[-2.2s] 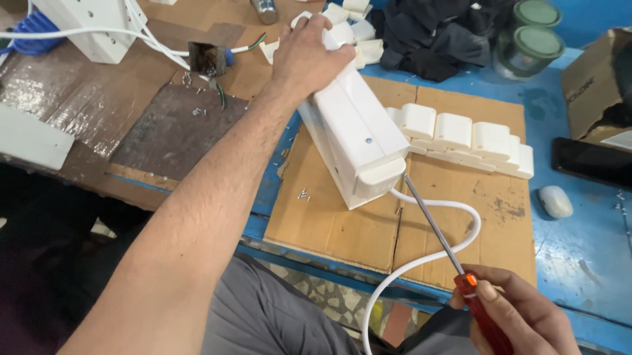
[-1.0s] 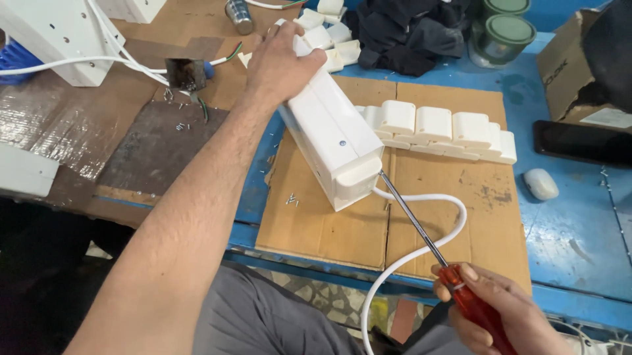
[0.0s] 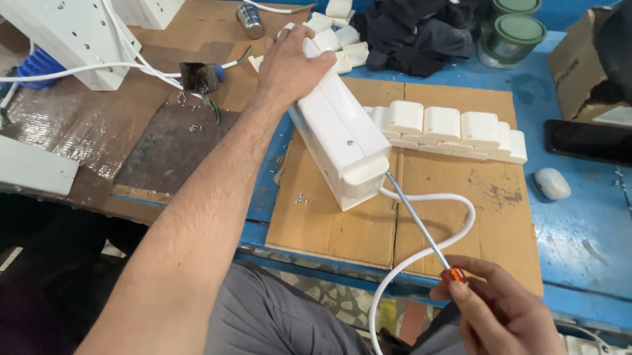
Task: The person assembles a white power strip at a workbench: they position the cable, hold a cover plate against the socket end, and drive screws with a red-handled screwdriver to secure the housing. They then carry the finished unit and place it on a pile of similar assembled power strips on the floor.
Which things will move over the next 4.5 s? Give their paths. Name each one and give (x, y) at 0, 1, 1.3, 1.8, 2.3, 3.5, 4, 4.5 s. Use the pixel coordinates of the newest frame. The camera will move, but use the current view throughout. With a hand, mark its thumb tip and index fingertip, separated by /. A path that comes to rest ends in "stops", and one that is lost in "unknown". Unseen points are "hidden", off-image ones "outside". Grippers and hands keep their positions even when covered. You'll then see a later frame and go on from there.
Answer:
red-handled screwdriver: (448, 268) (403, 295) (399, 288) (393, 290) (397, 291) (425, 289) (469, 230) (463, 232)
right hand: (459, 292)/(457, 273) (407, 315)/(411, 296) (393, 302)/(403, 275) (410, 294)/(395, 287) (408, 305)/(414, 286) (449, 308)/(447, 294) (489, 254)/(496, 232) (375, 173)/(357, 195)

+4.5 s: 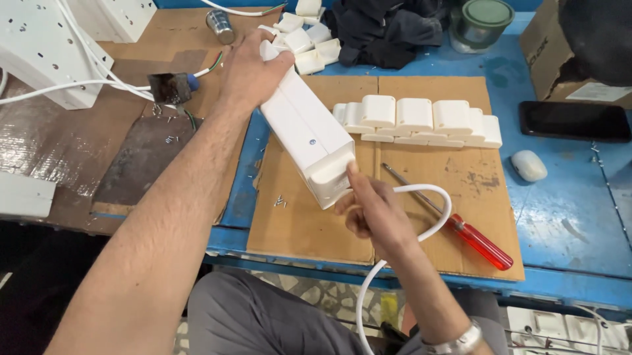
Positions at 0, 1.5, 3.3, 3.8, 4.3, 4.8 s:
white box unit with cable: (303, 128) (259, 164) outside outside outside outside
left hand: (288, 56)/(270, 35) (233, 138)/(230, 130) unknown
right hand: (353, 171)/(339, 194) (270, 246)/(299, 223) outside outside (570, 289)/(589, 260) outside/(512, 339)

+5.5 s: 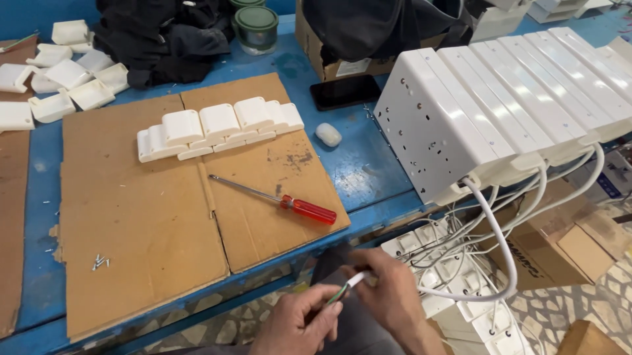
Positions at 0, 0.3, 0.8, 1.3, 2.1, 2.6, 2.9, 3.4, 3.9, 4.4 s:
white box unit with cable: (439, 128) (439, 128) (439, 128) (439, 128) (439, 128) (428, 125) (431, 128) (425, 127) (468, 277) (493, 335)
left hand: (337, 307)/(344, 297) (325, 297)/(331, 283) (313, 298)/(316, 291) (286, 287)/(283, 276) (341, 258)/(336, 251) (375, 285)/(375, 281) (364, 286)/(366, 284) (361, 275)/(365, 273) (435, 287)/(448, 282) (471, 308)/(476, 321)
right hand: (347, 275)/(351, 256) (336, 284)/(329, 263) (347, 286)/(338, 273) (302, 314)/(312, 281) (462, 219)/(485, 215) (435, 162)/(486, 135) (427, 155)/(489, 129) (425, 138)/(471, 95) (565, 335)/(569, 298) outside

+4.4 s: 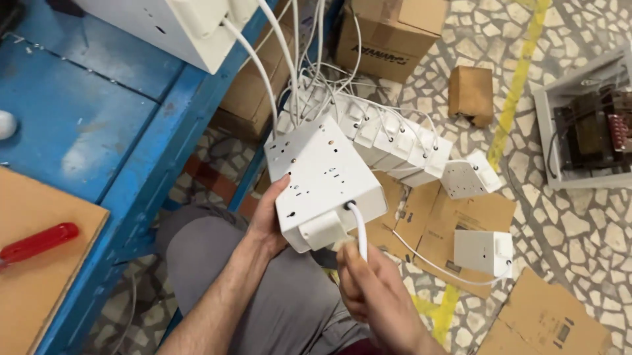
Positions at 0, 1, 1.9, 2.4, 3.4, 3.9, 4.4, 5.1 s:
white box unit with cable: (324, 182) (442, 208) (447, 233) (441, 233) (419, 232) stops
white box unit with cable: (173, 28) (173, 28) (173, 28) (173, 28) outside (290, 167) (335, 210) (382, 207)
left hand: (285, 179)/(310, 179) (257, 172)/(276, 176) (254, 182)/(272, 184) (233, 181)/(251, 176) (223, 174)/(237, 163) (254, 188)/(286, 178) (277, 180)/(287, 194) (263, 177)/(276, 180)
right hand: (353, 259)/(338, 268) (517, 193)/(498, 194) (613, 210)/(602, 212) outside (139, 33)/outside (330, 272)/(327, 237) (363, 194)/(351, 198) (449, 210)/(437, 209)

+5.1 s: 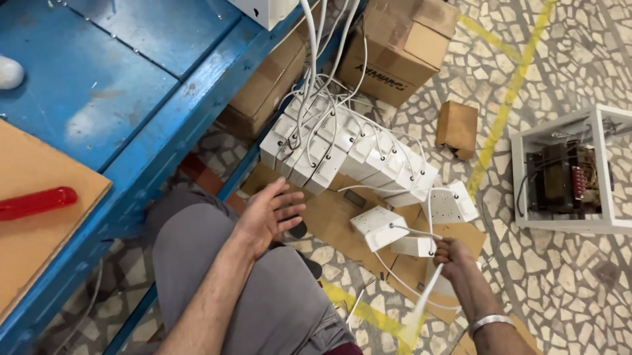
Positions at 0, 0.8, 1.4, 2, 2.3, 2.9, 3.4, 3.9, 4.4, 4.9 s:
white box unit with cable: (379, 228) (405, 223) (412, 216) stops
white box unit with cable: (267, 10) (267, 10) (267, 10) outside outside (325, 187) (326, 215) (380, 261) (409, 272) (415, 271)
left hand: (278, 182)/(287, 187) (277, 184)/(286, 189) (274, 185)/(284, 188) (275, 184)/(282, 184) (271, 175)/(282, 176) (285, 180)/(314, 180) (293, 186)/(293, 205) (296, 189)/(291, 197) (291, 185)/(291, 191) (289, 184)/(287, 189)
right hand: (443, 238)/(431, 237) (493, 217)/(484, 216) (482, 140)/(498, 127) outside outside (404, 242)/(376, 228) (371, 230)/(358, 236) (407, 274)/(400, 276) (470, 290)/(464, 290) (487, 300)/(490, 304)

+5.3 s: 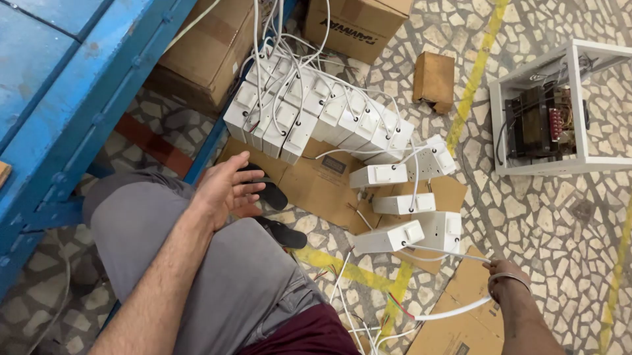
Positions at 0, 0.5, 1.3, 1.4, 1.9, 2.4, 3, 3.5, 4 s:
white box unit with cable: (389, 238) (403, 236) (406, 243) stops
white box unit with cable: hidden hidden hidden hidden hidden outside outside (271, 153) (290, 162)
left hand: (244, 155)/(248, 161) (241, 152)/(245, 158) (240, 148)/(249, 154) (242, 147)/(250, 154) (249, 161)/(258, 166) (245, 159)/(254, 163) (228, 150)/(240, 154) (253, 154)/(281, 149) (265, 150)/(281, 173)
right hand: (488, 262)/(489, 265) (482, 263)/(471, 263) (506, 246)/(497, 249) (506, 243)/(498, 247) (490, 145)/(477, 141) outside outside (367, 174)/(377, 146) (315, 208)/(303, 220)

